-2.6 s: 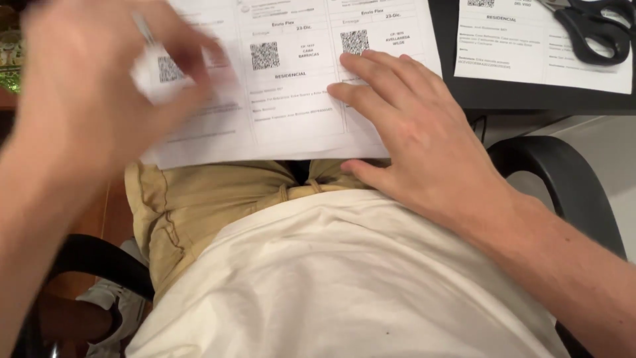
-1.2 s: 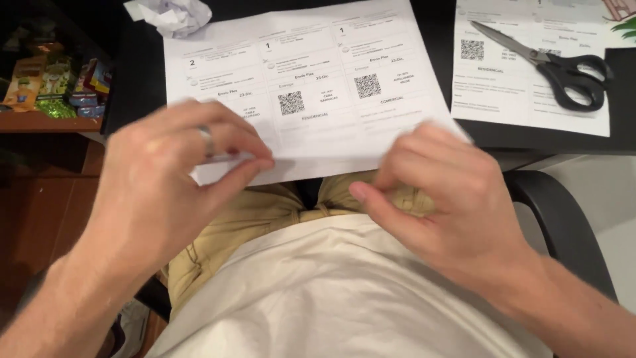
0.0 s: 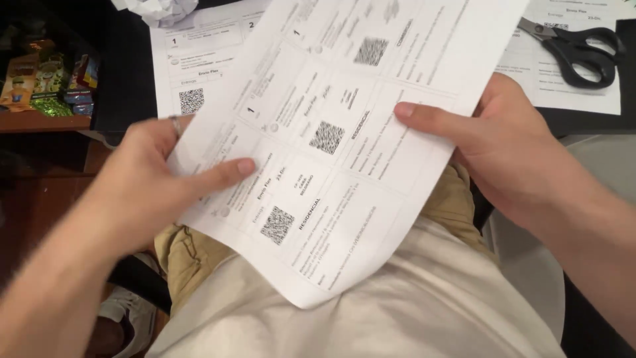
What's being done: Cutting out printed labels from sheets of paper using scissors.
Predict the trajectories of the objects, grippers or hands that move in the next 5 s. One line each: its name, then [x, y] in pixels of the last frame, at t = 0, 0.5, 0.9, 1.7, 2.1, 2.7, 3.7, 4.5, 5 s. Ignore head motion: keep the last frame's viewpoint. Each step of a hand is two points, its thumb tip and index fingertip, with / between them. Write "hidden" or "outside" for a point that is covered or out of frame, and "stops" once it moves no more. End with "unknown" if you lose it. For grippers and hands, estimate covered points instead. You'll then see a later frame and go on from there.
white sheet with three printed QR labels: [333, 124] [168, 133] [239, 111] [189, 94] [163, 93] [165, 104] [169, 92] [181, 114] [198, 117]
black-handled scissors: [556, 42] [556, 42] [525, 87] [467, 168] [389, 212] [369, 202] [365, 196] [356, 176] [355, 159]
left hand: [248, 175]/[242, 152] [189, 211]/[194, 199] [209, 173]/[214, 176] [188, 166]/[182, 162] [170, 163]/[160, 157] [182, 181]/[154, 171] [187, 172]/[161, 159] [198, 194]/[168, 182] [209, 202]/[180, 183]
right hand: [398, 113]/[388, 77] [309, 30]/[295, 21] unknown

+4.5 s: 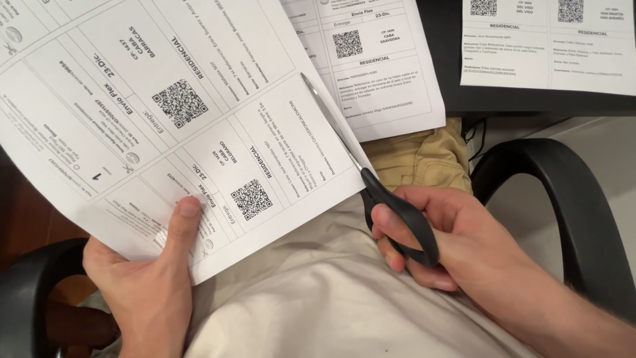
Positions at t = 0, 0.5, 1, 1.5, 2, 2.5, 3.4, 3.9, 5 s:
white sheet with three printed QR labels: [169, 109] [188, 113] [215, 117] [214, 100] [216, 107] [202, 106] [226, 126] [241, 149] [255, 158]
black-handled scissors: [366, 176] [367, 159] [369, 137] [339, 89] [319, 78] [322, 83] [334, 69] [361, 79] [374, 59]
left hand: [191, 198]/[156, 186] [204, 207]/[169, 186] [213, 212]/[186, 192] [203, 200]/[179, 165] [177, 175]/[194, 162] [51, 22]/[158, 50] [133, 41]/[132, 23] [151, 59]/[146, 42] [166, 73]/[152, 53]
right hand: [374, 212]/[382, 241] [371, 196]/[389, 235] [373, 176]/[372, 215] [356, 140]/[363, 183] [330, 137]/[321, 150] [330, 151]/[331, 156] [353, 128]/[388, 176] [374, 130]/[385, 177] [385, 97]/[421, 162]

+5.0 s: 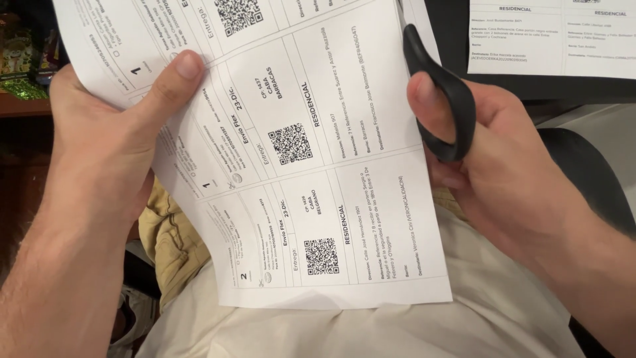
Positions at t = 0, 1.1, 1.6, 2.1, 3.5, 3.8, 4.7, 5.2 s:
white sheet with three printed QR labels: [278, 146] [285, 147] [273, 123] [247, 229] [248, 252] [249, 255] [173, 255] [196, 282]
black-handled scissors: [412, 40] [416, 24] [443, 48] [394, 120] [383, 102] [394, 89] [551, 145] [357, 111]
left hand: [193, 61]/[175, 41] [203, 68]/[186, 47] [207, 119]/[207, 101] [204, 219]/[177, 199] [214, 246]/[194, 221] [215, 248]/[196, 222] [140, 225]/[143, 199] [164, 235]/[189, 211]
right hand: [415, 81]/[450, 148] [410, 47]/[469, 116] [416, 19]/[438, 106] [391, 161]/[414, 221] [378, 145]/[397, 198] [390, 126]/[407, 191] [591, 204]/[555, 185] [347, 195]/[368, 141]

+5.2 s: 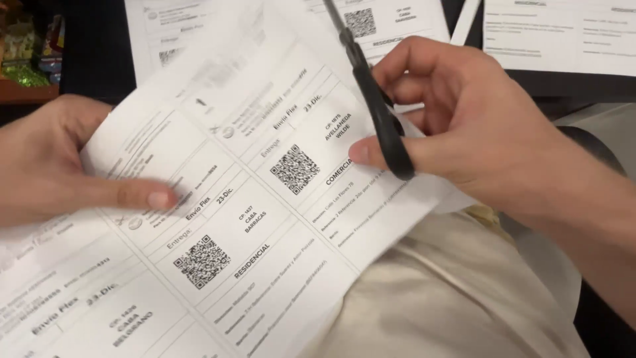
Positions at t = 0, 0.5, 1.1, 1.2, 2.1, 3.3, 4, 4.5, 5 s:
white sheet with three printed QR labels: [199, 249] [188, 74] [143, 101] [124, 64] [199, 103] [157, 90] [163, 98] [165, 106] [171, 109]
black-handled scissors: [363, 75] [412, 41] [378, 50] [404, 33] [440, 239] [373, 201] [375, 179] [375, 160] [380, 138]
left hand: [167, 206]/[191, 184] [250, 239]/[247, 190] [322, 132]/[321, 202] [302, 113]/[316, 180] [325, 136]/[319, 212] [312, 126]/[316, 192] [325, 142]/[330, 209] [330, 153]/[331, 218] [338, 157]/[336, 230]
right hand: [350, 161]/[373, 106] [366, 61]/[400, 25] [335, 82]/[366, 49] [357, 97]/[394, 65] [468, 246]/[451, 326] [368, 241]/[367, 267] [372, 218]/[373, 252] [371, 199]/[357, 232] [376, 174]/[365, 221]

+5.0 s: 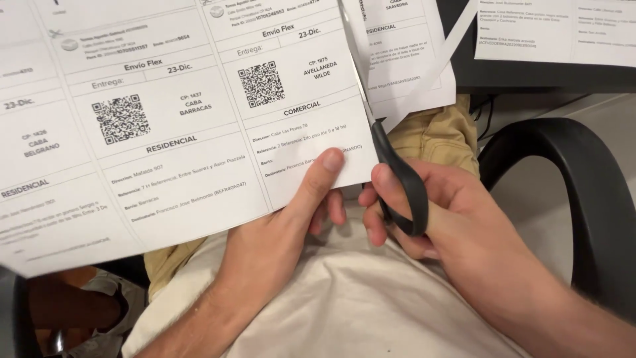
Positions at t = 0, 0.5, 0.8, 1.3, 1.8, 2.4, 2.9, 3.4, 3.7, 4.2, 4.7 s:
white sheet with three printed QR labels: [151, 104] [168, 122] [168, 124] [184, 126] [199, 127] [207, 121] [173, 56] [135, 46] [144, 59] [111, 54] [115, 57]
black-handled scissors: [378, 129] [373, 130] [368, 129] [378, 121] [389, 97] [408, 76] [429, 103] [400, 165] [399, 164] [392, 166] [386, 162]
left hand: [334, 152]/[335, 228] [336, 166]/[325, 237] [334, 168]/[324, 240] [345, 186]/[325, 258] [357, 199]/[335, 267] [366, 212]/[335, 280] [271, 214]/[284, 208] [186, 158]/[194, 149] [195, 167]/[203, 171] [181, 175]/[186, 195] [182, 180]/[182, 176]
right hand: [375, 168]/[365, 217] [374, 160]/[424, 247] [368, 162]/[390, 233] [377, 157]/[392, 209] [382, 137]/[373, 210] [401, 111]/[420, 189] [435, 140]/[400, 190] [416, 211]/[414, 252] [423, 198]/[416, 250] [411, 199]/[418, 245] [400, 198]/[418, 245]

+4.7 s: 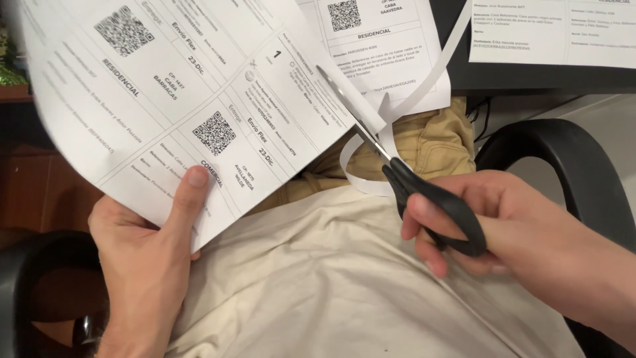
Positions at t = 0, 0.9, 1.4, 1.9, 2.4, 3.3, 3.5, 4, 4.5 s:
white sheet with three printed QR labels: [151, 58] [153, 48] [183, 60] [221, 69] [197, 88] [174, 55] [154, 29] [179, 57] [198, 67]
black-handled scissors: [394, 166] [388, 147] [384, 126] [391, 125] [389, 142] [382, 128] [395, 95] [382, 85] [388, 72]
left hand: [200, 171]/[200, 169] [202, 177]/[195, 169] [216, 188]/[210, 175] [236, 192]/[234, 189] [104, 89]/[178, 54] [86, 4]/outside outside outside [134, 29]/[104, 44]
right hand: [406, 202]/[422, 249] [402, 185]/[400, 232] [395, 164]/[386, 220] [397, 170]/[394, 210] [400, 205]/[397, 213] [394, 175]/[383, 221] [413, 139]/[394, 186] [393, 122]/[377, 169] unknown

